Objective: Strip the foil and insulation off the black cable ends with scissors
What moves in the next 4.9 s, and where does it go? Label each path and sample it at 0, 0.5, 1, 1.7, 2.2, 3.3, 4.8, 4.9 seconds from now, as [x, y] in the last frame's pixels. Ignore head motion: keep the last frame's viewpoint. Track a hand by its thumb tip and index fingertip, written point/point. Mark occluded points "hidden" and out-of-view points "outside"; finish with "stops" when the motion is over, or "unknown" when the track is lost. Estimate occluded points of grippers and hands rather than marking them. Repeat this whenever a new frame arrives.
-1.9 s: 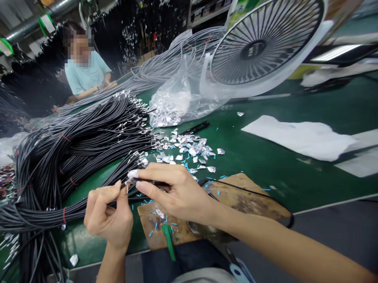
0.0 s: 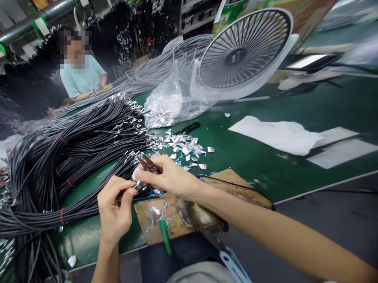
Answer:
small dark snip scissors: [149, 164] [161, 175] [159, 164] [166, 162] [159, 170] [158, 181] stops
black cable: [129, 190] [129, 186] [129, 187] [136, 190] [129, 187] [128, 187] [119, 186] [119, 187]
left hand: [133, 186]/[138, 188] [130, 184]/[136, 199] [136, 183]/[138, 196] [140, 182]/[143, 188] [134, 184]/[137, 181] [127, 185]/[131, 183] [121, 186]/[124, 185] [122, 186]/[128, 189]
right hand: [128, 177]/[140, 185] [136, 180]/[132, 178] [133, 176]/[134, 172] [149, 162]/[138, 163] [141, 174]/[144, 181] [137, 179]/[150, 193] [139, 172]/[128, 175] [139, 173]/[129, 176]

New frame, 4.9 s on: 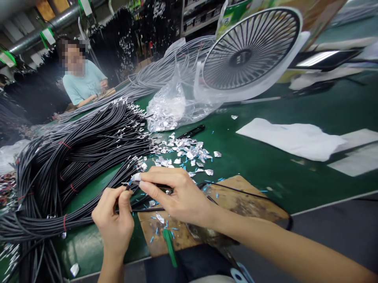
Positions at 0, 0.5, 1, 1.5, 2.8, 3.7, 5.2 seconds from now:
small dark snip scissors: [164, 189] [161, 180] [157, 170] [182, 148] [175, 161] [160, 182] [160, 183]
black cable: [121, 194] [127, 196] [132, 193] [130, 193] [128, 201] [129, 196] [130, 198]
left hand: [125, 193]/[130, 196] [132, 192]/[133, 193] [136, 188]/[137, 187] [133, 191]/[138, 199] [137, 189]/[138, 193] [130, 193]/[137, 190] [133, 195]/[138, 193]
right hand: [141, 180]/[131, 184] [136, 184]/[145, 187] [142, 181]/[148, 179] [157, 156]/[160, 164] [162, 157]/[152, 162] [142, 180]/[142, 186] [142, 184]/[137, 184]

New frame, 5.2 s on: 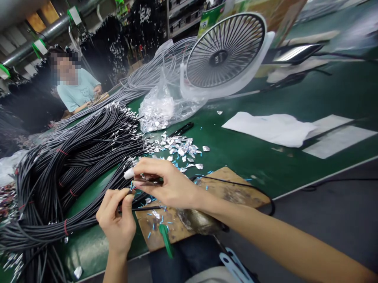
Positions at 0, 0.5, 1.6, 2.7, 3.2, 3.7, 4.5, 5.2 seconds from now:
small dark snip scissors: [150, 181] [151, 184] [152, 189] [153, 188] [154, 188] [155, 185] [151, 182] [152, 182]
black cable: [125, 197] [125, 196] [125, 198] [118, 201] [119, 201] [119, 197] [121, 197] [124, 203]
left hand: [128, 195]/[132, 192] [127, 194]/[133, 192] [130, 195]/[134, 194] [120, 197]/[121, 201] [121, 196]/[120, 199] [118, 197]/[120, 192] [126, 192]/[127, 195] [131, 195]/[135, 200]
right hand: [134, 182]/[130, 183] [133, 186]/[136, 190] [137, 185]/[138, 191] [132, 188]/[128, 195] [133, 187]/[128, 196] [133, 183]/[129, 191] [128, 184]/[137, 186] [132, 192]/[141, 200]

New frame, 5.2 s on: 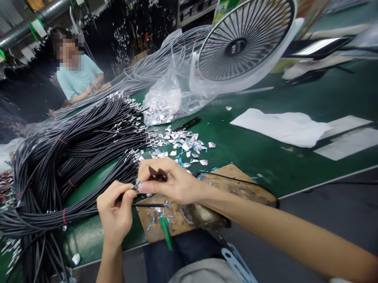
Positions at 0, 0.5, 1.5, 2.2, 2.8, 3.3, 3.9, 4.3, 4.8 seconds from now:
small dark snip scissors: [158, 175] [158, 162] [157, 164] [160, 174] [155, 161] [152, 169] [156, 177] [156, 176] [155, 180]
black cable: [126, 194] [131, 192] [125, 188] [129, 187] [134, 189] [129, 186] [131, 184] stops
left hand: [133, 187]/[136, 192] [136, 183]/[139, 191] [129, 185]/[131, 190] [131, 184]/[134, 189] [132, 186]/[138, 192] [127, 180]/[132, 200] [128, 182]/[133, 197] [129, 182]/[133, 200] [129, 180]/[130, 201]
right hand: [136, 184]/[146, 192] [142, 176]/[151, 186] [142, 162]/[142, 168] [144, 173]/[141, 181] [144, 179]/[149, 185] [140, 184]/[141, 186] [141, 177]/[140, 186] [141, 177]/[138, 185] [144, 180]/[137, 187]

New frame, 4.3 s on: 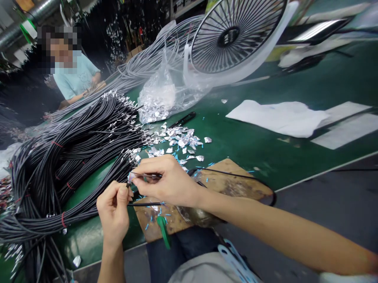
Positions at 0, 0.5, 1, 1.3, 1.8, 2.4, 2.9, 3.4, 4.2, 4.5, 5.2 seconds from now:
small dark snip scissors: [149, 177] [148, 181] [169, 143] [151, 159] [141, 177] [145, 195] [137, 158] [138, 167] [136, 192] [137, 192] [137, 178]
black cable: hidden hidden hidden [127, 175] [122, 182] [108, 176] [110, 175] [114, 179] [107, 181] stops
left hand: [123, 184]/[129, 202] [123, 183]/[125, 203] [132, 179]/[131, 179] [131, 174]/[132, 173] [129, 179]/[129, 179] [109, 176]/[111, 178] [111, 175]/[108, 160] [114, 179]/[119, 176] [108, 179]/[114, 180] [104, 179]/[116, 193] [106, 177]/[117, 188]
right hand: [135, 178]/[132, 187] [137, 182]/[131, 189] [149, 140]/[138, 153] [135, 159]/[140, 172] [143, 177]/[140, 180] [150, 191]/[150, 192] [119, 158]/[117, 161] [120, 170]/[114, 167] [123, 179]/[112, 174] [121, 181]/[110, 173] [116, 174]/[112, 172]

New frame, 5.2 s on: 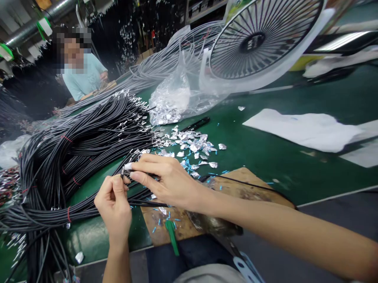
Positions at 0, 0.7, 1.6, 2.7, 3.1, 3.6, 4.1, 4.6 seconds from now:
small dark snip scissors: [151, 178] [154, 177] [156, 194] [151, 167] [163, 153] [153, 175] [154, 173] [139, 178]
black cable: [121, 178] [123, 179] [140, 192] [127, 195] [127, 177] [130, 185] [124, 188] [124, 185]
left hand: [118, 174]/[128, 186] [120, 178]/[125, 180] [145, 191]/[151, 197] [134, 189]/[135, 196] [132, 178]/[130, 174] [137, 181]/[138, 185] [131, 182]/[132, 185] [132, 186]/[130, 184]
right hand: [130, 172]/[123, 169] [132, 173]/[128, 173] [158, 184]/[171, 195] [142, 188]/[147, 192] [152, 166]/[144, 167] [141, 176]/[139, 179] [139, 172]/[142, 173] [138, 179]/[143, 178]

